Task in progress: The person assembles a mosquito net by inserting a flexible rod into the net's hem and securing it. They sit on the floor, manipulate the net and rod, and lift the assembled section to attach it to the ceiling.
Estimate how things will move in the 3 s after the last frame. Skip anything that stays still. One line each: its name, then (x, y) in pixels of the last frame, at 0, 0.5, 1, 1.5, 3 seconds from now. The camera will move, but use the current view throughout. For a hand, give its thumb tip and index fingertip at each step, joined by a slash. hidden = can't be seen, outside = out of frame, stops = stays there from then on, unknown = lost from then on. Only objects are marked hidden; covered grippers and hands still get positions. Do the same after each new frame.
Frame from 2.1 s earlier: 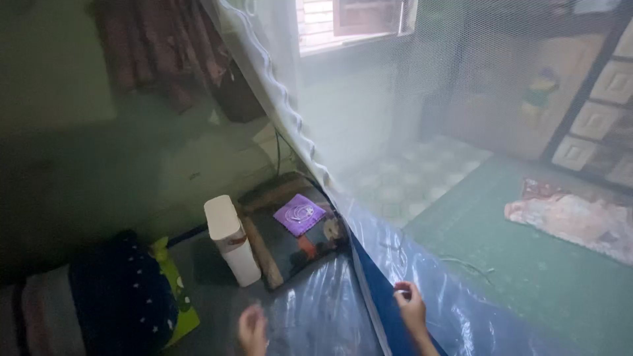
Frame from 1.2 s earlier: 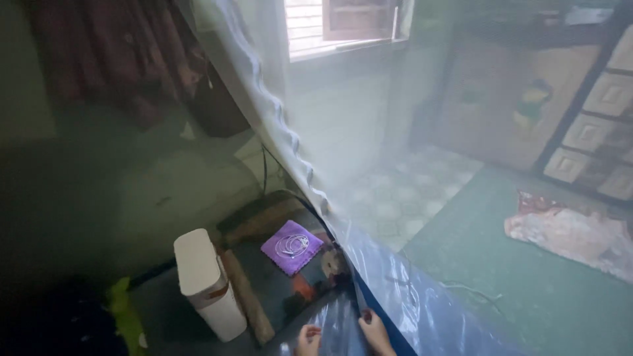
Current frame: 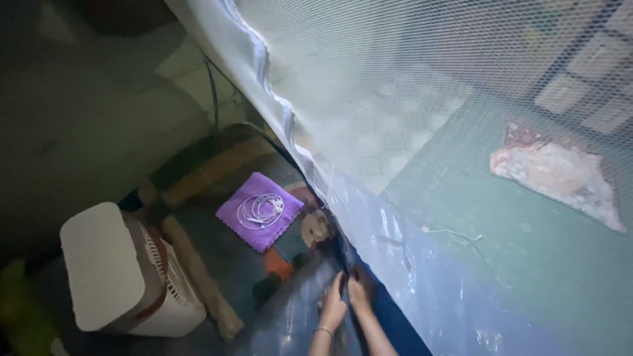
white mosquito net with blue hem: (455, 178) (469, 208) (569, 300) outside outside
left hand: (340, 300)/(342, 272) (365, 329)/(361, 323) (363, 334)/(362, 332) outside outside
right hand: (353, 268)/(355, 266) (367, 336)/(368, 329) outside outside outside

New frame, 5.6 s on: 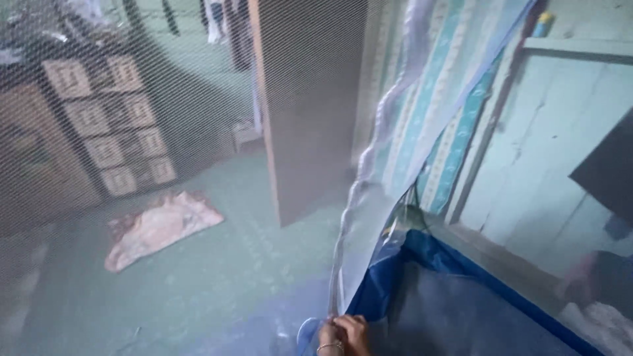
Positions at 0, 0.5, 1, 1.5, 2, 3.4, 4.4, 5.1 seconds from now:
white mosquito net with blue hem: (218, 218) (201, 251) (204, 255) (200, 254) (200, 252) (199, 184) (110, 349) (110, 349)
right hand: (334, 331)/(335, 328) (336, 292)/(335, 291) (342, 251)/(342, 251) (347, 246)/(346, 244) (335, 219)/(336, 218) (388, 63)/(391, 63) outside outside

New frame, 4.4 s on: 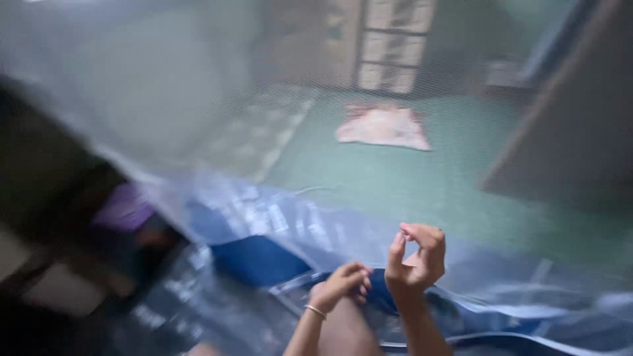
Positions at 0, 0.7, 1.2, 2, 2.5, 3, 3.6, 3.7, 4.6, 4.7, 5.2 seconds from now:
white mosquito net with blue hem: (356, 168) (356, 168) (356, 168) (236, 113) (244, 116) (227, 123) (199, 107) (195, 103) (165, 77) (161, 79) (126, 78)
left hand: (367, 272)/(371, 274) (208, 260)/(194, 248) (205, 234)/(177, 235) (235, 219)/(237, 215) (230, 222)/(223, 212) (230, 220)/(225, 213) (200, 190)/(200, 190) (195, 190)/(197, 190) (197, 201)/(196, 201) (198, 201)/(197, 201) (144, 150)/(135, 151)
right hand: (403, 233)/(407, 226) (300, 254)/(294, 247) (257, 241)/(253, 238) (223, 200)/(215, 196) (226, 210)/(226, 207) (202, 193)/(199, 192) (168, 181)/(167, 179) (164, 176)/(161, 174) (116, 140)/(110, 139) (104, 133)/(100, 133) (104, 141)/(101, 141)

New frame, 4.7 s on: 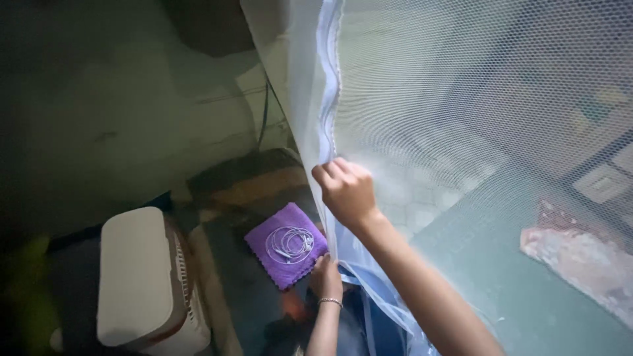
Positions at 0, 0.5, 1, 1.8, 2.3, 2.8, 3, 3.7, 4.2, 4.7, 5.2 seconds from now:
white mosquito net with blue hem: (475, 178) (449, 159) (445, 172) (452, 177) (461, 170) (498, 122) (488, 145) (541, 160) (584, 251) outside outside
left hand: (335, 261)/(333, 259) (334, 199)/(321, 190) (328, 218)/(325, 219) (308, 132)/(302, 133) (327, 161)/(315, 146) (312, 182)/(305, 170) (315, 188)/(304, 175) (329, 214)/(323, 195) (383, 314)/(386, 295) outside outside
right hand: (323, 179)/(319, 178) (317, 191)/(314, 190) (310, 176)/(301, 173) (304, 126)/(306, 124) (313, 68)/(308, 71) outside outside outside outside outside outside

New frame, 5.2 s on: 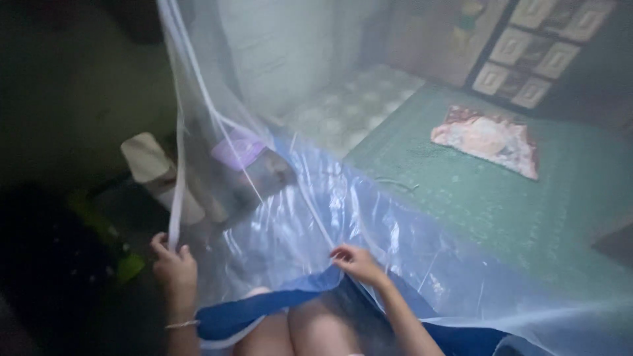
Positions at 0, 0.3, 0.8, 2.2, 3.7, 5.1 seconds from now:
white mosquito net with blue hem: (386, 178) (369, 179) (375, 171) (371, 176) (359, 195) (359, 194)
left hand: (190, 253)/(175, 242) (266, 295)/(262, 273) (278, 278)/(281, 273) (268, 283)/(259, 269) (255, 325)/(255, 313) (247, 336)/(250, 331)
right hand: (336, 262)/(334, 255) (310, 298)/(307, 281) (305, 296)/(316, 267) (311, 300)/(309, 277) (357, 318)/(347, 302) (369, 335)/(366, 330)

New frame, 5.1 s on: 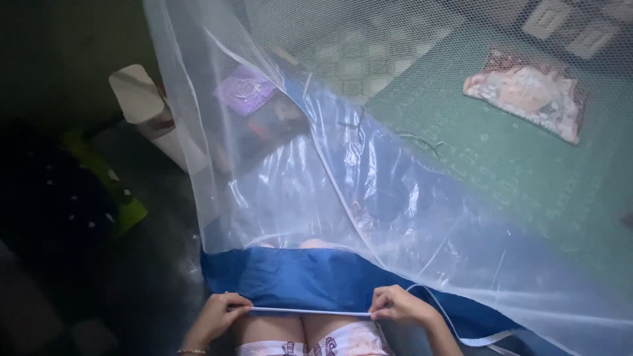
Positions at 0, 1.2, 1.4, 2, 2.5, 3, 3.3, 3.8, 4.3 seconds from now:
white mosquito net with blue hem: (376, 168) (378, 170) (378, 173) (382, 172) (386, 172) stops
left hand: (248, 308)/(251, 303) (267, 305)/(265, 301) (265, 308)/(264, 303) (261, 306)/(264, 306) (258, 311)/(263, 307) (255, 317)/(262, 306) (250, 302)/(259, 298) (255, 311)/(259, 300) (257, 306)/(259, 292)
right hand: (374, 317)/(371, 311) (344, 310)/(342, 305) (350, 311)/(347, 307) (372, 313)/(368, 308) (343, 310)/(342, 306) (348, 315)/(345, 308) (353, 305)/(350, 300) (349, 312)/(351, 303) (358, 302)/(353, 292)

